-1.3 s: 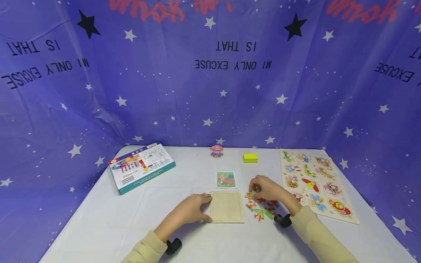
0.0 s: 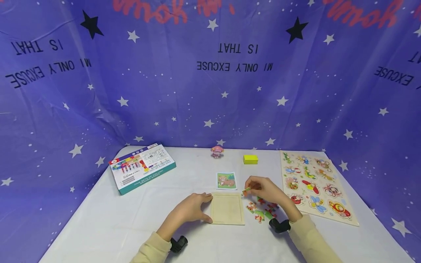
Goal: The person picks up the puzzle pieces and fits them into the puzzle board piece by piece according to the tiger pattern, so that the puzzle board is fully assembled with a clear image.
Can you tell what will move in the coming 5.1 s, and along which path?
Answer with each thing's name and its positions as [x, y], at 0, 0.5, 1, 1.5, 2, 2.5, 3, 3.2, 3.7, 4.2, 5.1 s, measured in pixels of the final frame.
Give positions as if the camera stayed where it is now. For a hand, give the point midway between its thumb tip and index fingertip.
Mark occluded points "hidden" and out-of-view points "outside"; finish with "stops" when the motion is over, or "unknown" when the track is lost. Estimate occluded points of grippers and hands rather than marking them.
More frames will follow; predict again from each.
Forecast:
green and orange corner puzzle piece: [246, 192] [235, 197] [227, 199] [221, 201] stops
right hand: [246, 192] [234, 195] [225, 196] [219, 197] [216, 198] [215, 198] [216, 198] [216, 201] [217, 201] [217, 200] [236, 190]

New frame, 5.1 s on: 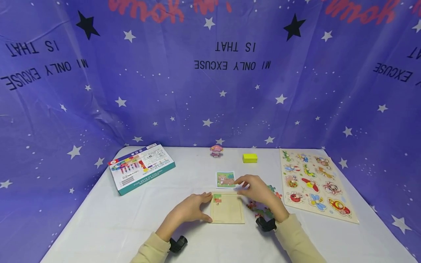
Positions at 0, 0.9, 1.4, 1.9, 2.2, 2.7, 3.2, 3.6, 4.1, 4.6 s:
green and orange edge puzzle piece: hidden [257, 188] [256, 189] [256, 189] [256, 189] [254, 188] [250, 185] [240, 188] [230, 195] [225, 199]
right hand: [235, 189] [254, 189] [254, 189] [255, 190] [255, 190] [255, 188] [251, 184] [240, 186] [230, 193] [225, 197]

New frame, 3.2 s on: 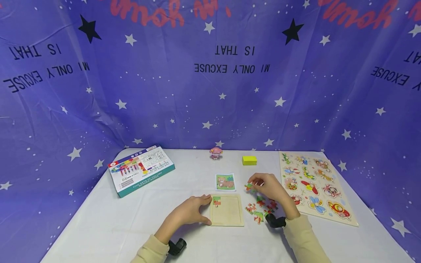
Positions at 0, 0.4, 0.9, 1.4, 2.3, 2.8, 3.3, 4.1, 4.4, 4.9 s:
green and orange edge puzzle piece: [249, 187] [240, 190] [229, 197] [225, 201] stops
right hand: [250, 187] [240, 188] [229, 195] [225, 200] [223, 198] [222, 200] [223, 203] [223, 203] [223, 204] [230, 199]

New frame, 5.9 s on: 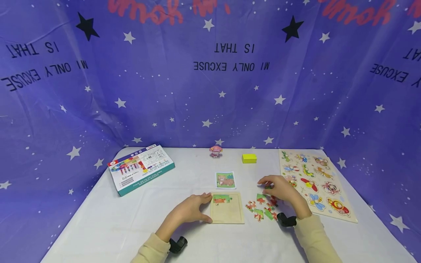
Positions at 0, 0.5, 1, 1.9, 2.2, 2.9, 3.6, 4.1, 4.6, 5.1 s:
green tree corner puzzle piece: [268, 188] [269, 188] [269, 189] [268, 187] [263, 185] [251, 189] [240, 195] [235, 197] stops
right hand: [260, 189] [265, 190] [266, 190] [267, 187] [262, 185] [250, 189] [238, 196] [235, 198] stops

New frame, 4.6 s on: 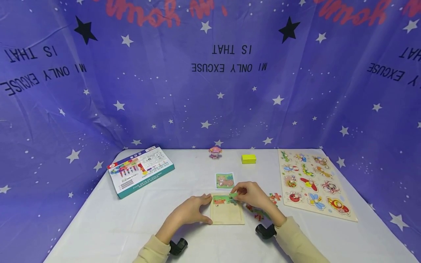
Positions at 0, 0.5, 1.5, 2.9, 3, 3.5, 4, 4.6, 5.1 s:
right hand: [232, 198] [232, 199] [231, 200] [233, 202] [233, 202] [234, 202] [246, 204] [248, 208] [248, 208]

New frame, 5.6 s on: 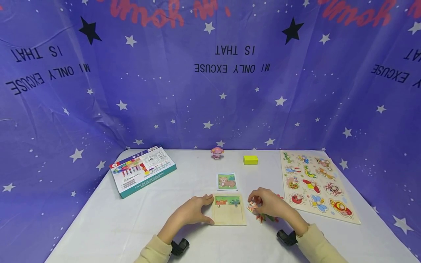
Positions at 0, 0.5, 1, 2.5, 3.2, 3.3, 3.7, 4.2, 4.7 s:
orange tiger face puzzle piece: [253, 207] [253, 206] [253, 202] [225, 204] [220, 206] stops
right hand: [250, 209] [252, 209] [252, 206] [225, 205] [219, 208] stops

